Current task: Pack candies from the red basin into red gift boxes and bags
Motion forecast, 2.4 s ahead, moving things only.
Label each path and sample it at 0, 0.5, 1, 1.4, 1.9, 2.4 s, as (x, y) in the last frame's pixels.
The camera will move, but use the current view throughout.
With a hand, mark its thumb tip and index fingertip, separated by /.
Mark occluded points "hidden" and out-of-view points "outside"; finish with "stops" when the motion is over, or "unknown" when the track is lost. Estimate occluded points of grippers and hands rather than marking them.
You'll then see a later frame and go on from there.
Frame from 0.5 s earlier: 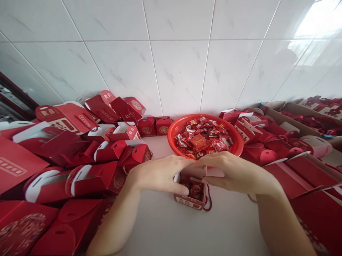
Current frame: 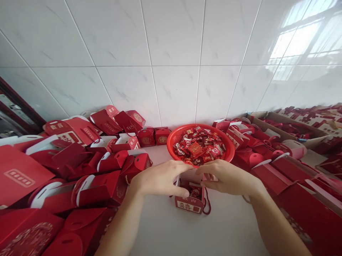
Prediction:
small red gift box with cord handles: (190, 196) (192, 202) stops
left hand: (189, 196)/(199, 172) (187, 199)/(199, 175) (191, 211)/(209, 188) (190, 207)/(208, 191) (185, 203)/(210, 186) (186, 202)/(209, 185)
right hand: (204, 181)/(197, 182) (197, 194)/(191, 182) (201, 204)/(197, 193) (202, 202)/(197, 194) (203, 202)/(198, 199) (203, 202)/(198, 198)

